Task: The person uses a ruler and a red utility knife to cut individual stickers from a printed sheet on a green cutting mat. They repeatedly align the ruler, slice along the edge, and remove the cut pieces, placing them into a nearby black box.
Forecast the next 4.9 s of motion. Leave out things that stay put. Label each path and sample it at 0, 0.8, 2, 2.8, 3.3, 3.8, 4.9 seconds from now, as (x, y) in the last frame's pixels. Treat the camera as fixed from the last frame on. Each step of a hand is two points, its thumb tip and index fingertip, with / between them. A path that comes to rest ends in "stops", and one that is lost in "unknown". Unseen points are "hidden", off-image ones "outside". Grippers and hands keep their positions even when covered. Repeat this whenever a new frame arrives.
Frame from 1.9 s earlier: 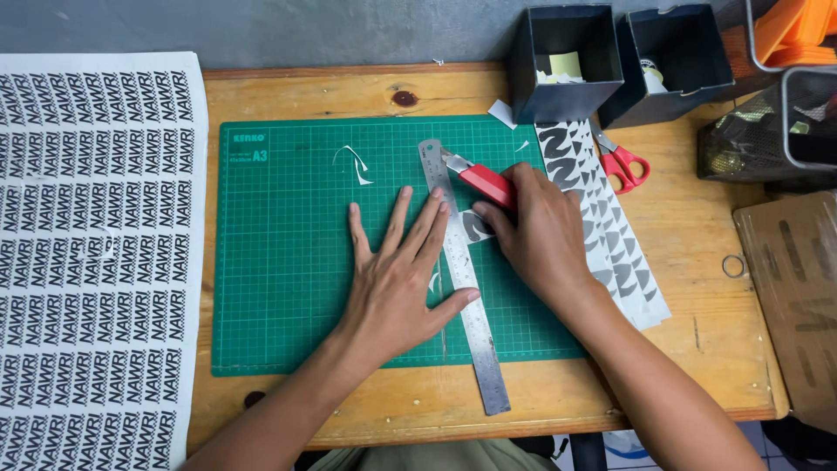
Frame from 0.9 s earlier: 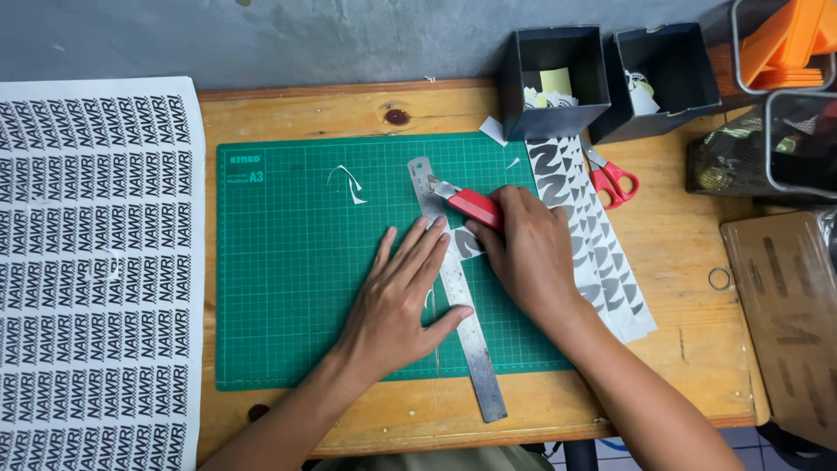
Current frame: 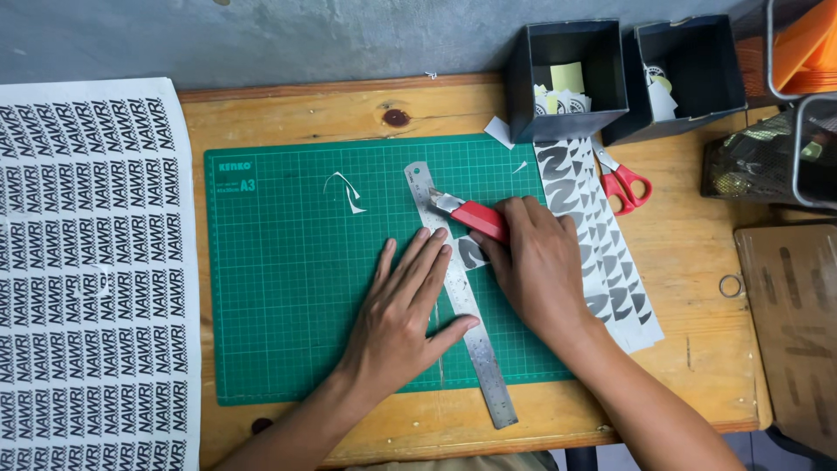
red utility knife: (481, 218) (480, 218) (481, 219) (502, 195) (501, 198) (512, 192) (526, 218)
left hand: (479, 317)/(454, 249) (476, 315)/(456, 266) (482, 328)/(457, 270) (482, 326)/(458, 268) (484, 325)/(458, 267) (482, 325)/(458, 267) (484, 334)/(455, 268)
right hand: (476, 233)/(499, 223) (476, 234)/(499, 224) (473, 231)/(497, 221) (494, 214)/(518, 204) (492, 214)/(518, 205) (503, 218)/(512, 191) (507, 242)/(520, 194)

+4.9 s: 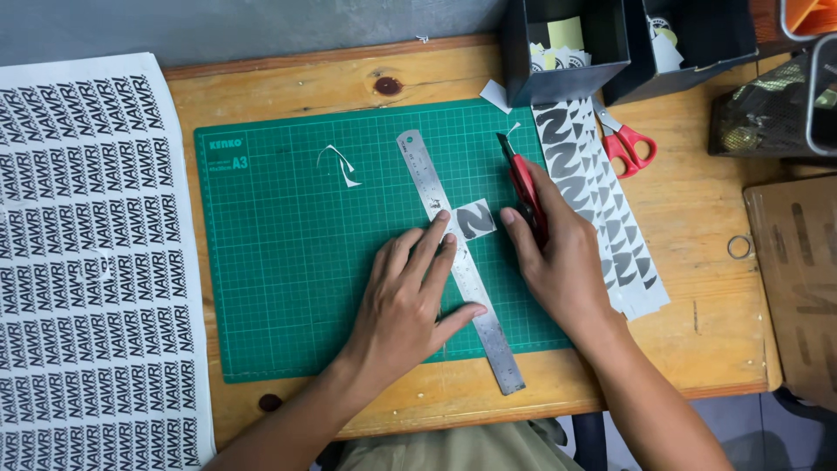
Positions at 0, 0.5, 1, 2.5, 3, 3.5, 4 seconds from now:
red utility knife: (526, 186) (524, 188) (523, 188) (483, 254) (489, 248) (481, 250) (475, 250)
right hand: (507, 211)/(519, 162) (507, 215)/(518, 165) (506, 218)/(520, 164) (478, 279)/(479, 219) (486, 273)/(489, 214) (479, 278)/(481, 218) (474, 281)/(475, 223)

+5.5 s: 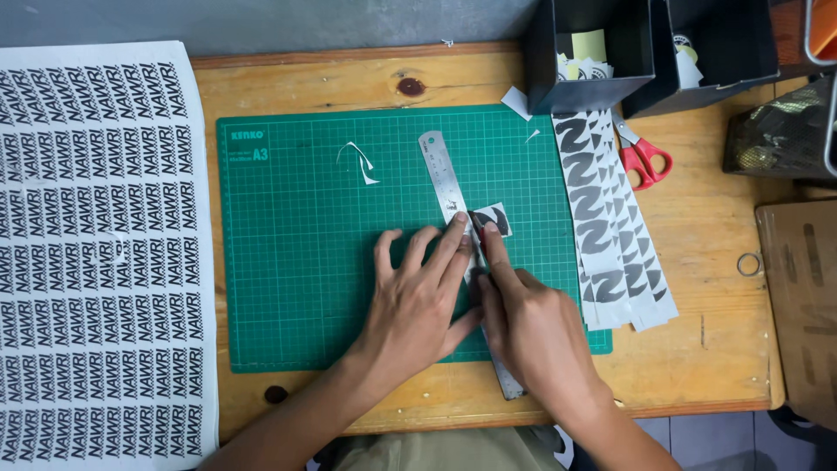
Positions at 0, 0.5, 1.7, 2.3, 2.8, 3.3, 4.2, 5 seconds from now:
steel ruler: (471, 264) (469, 269) (452, 280) (450, 280) (453, 282) (456, 280) stops
red utility knife: (485, 255) (540, 203) (527, 165) stops
small square N sticker: (492, 221) (492, 221) (492, 221) (492, 221) (492, 221) (492, 221) (504, 210) (507, 219)
small white paper offcut: hidden (467, 236) (467, 231) (462, 234) (478, 227) (664, 142) (648, 124) (648, 124)
left hand: (485, 305)/(467, 247) (492, 312)/(458, 253) (470, 293)/(454, 246) (469, 287)/(448, 235) (463, 280)/(452, 229) (469, 296)/(464, 247) (481, 302)/(480, 245) (482, 302)/(480, 244)
right hand: (484, 285)/(487, 229) (542, 248)/(543, 179) (466, 244)/(465, 209) (462, 248)/(456, 227) (474, 225)/(473, 227) (673, 156)/(662, 141) (482, 228)/(504, 160) (498, 207)/(505, 156)

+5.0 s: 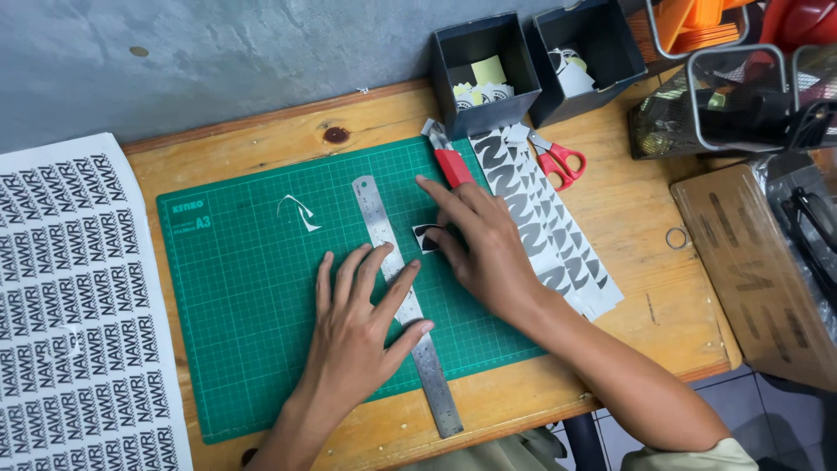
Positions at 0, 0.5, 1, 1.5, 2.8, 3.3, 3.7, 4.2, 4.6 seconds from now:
small square N sticker: (429, 238) (606, 81) hidden hidden hidden hidden hidden hidden hidden
long strip of N stickers: (521, 213) (521, 213) (521, 213) (514, 214) (532, 226) (555, 185) (515, 211) (547, 204) (530, 228)
black box of round stickers: (485, 76) (485, 76) (485, 76) (485, 76) (485, 76) (498, 89) (494, 104) (489, 80) (488, 85)
right hand: (428, 228)/(420, 181) (623, 101)/(634, 90) (620, 106)/(630, 83) (492, 197)/(495, 179) (526, 202)/(534, 153) (558, 154)/(556, 116) (518, 199)/(502, 156) (559, 199)/(541, 87) (592, 274)/(593, 126)

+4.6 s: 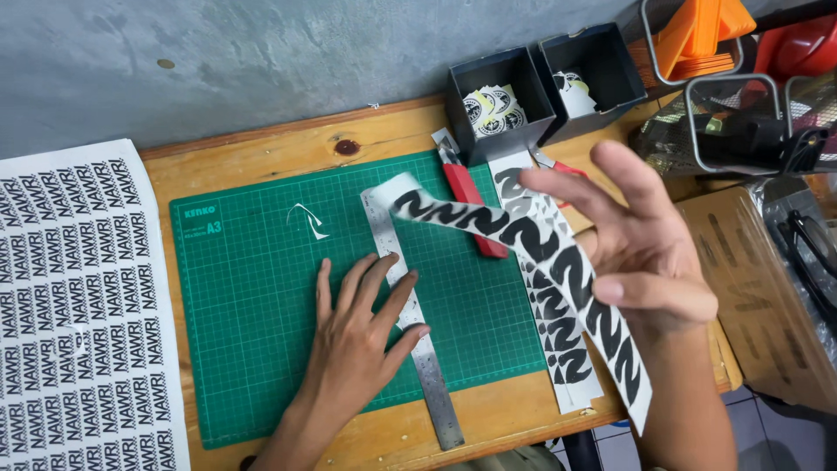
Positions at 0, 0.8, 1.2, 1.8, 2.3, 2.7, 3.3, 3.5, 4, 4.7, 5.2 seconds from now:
steel ruler: (412, 317) (396, 315) stops
long strip of N stickers: (539, 246) (433, 240) (432, 230) (423, 249) (417, 244) (418, 241) (399, 252) (399, 264) (393, 259) (364, 266) (348, 280)
curved white paper scrap: (318, 230) (318, 230) (318, 230) (318, 230) (318, 230) (318, 230) (318, 230) (318, 230) (305, 241) hidden hidden
left hand: (427, 325)/(414, 279) (400, 311)/(367, 250) (403, 309)/(373, 252) (406, 310)/(376, 252) (403, 308)/(372, 254) (402, 307)/(372, 254) (404, 308)/(375, 253) (399, 308)/(374, 255) (404, 308)/(379, 255) (415, 318)/(365, 252) (368, 321)/(353, 260)
right hand: (599, 293)/(602, 151) (456, 290)/(438, 186) (467, 260)/(442, 208) (451, 278)/(428, 225) (450, 270)/(421, 221) (451, 268)/(423, 216) (434, 271)/(398, 225) (442, 271)/(396, 240) (464, 282)/(435, 208) (434, 252)/(416, 209) (373, 345)/(366, 296)

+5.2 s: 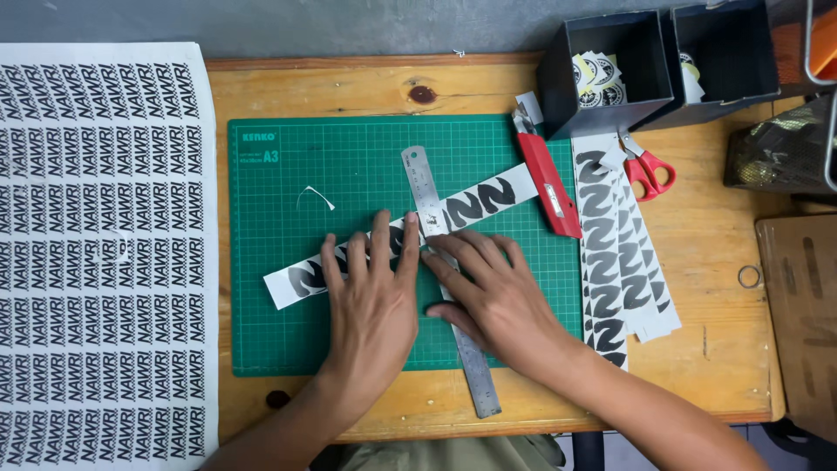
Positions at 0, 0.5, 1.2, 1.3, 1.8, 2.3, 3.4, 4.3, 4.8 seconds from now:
steel ruler: (451, 281) (480, 245) (462, 249) (462, 247) (458, 237) (460, 234) (449, 233) stops
red utility knife: (548, 177) (548, 177) (521, 173) (515, 173) (497, 206) (495, 225) (504, 221) (513, 212) (514, 212)
long strip of N stickers: (403, 235) (400, 238) (374, 232) stops
left hand: (414, 281)/(414, 215) (471, 303)/(445, 219) (465, 272)/(439, 201) (474, 271)/(438, 198) (479, 270)/(440, 188) (493, 280)/(446, 187) (460, 272)/(453, 200) (470, 276)/(452, 201) (475, 279)/(451, 200)
right hand: (423, 307)/(423, 255) (470, 260)/(453, 210) (524, 191)/(536, 144) (534, 191)/(537, 137) (487, 216)/(498, 175) (484, 240)/(501, 215) (490, 244)/(506, 221) (498, 238)/(517, 220) (499, 237)/(519, 223)

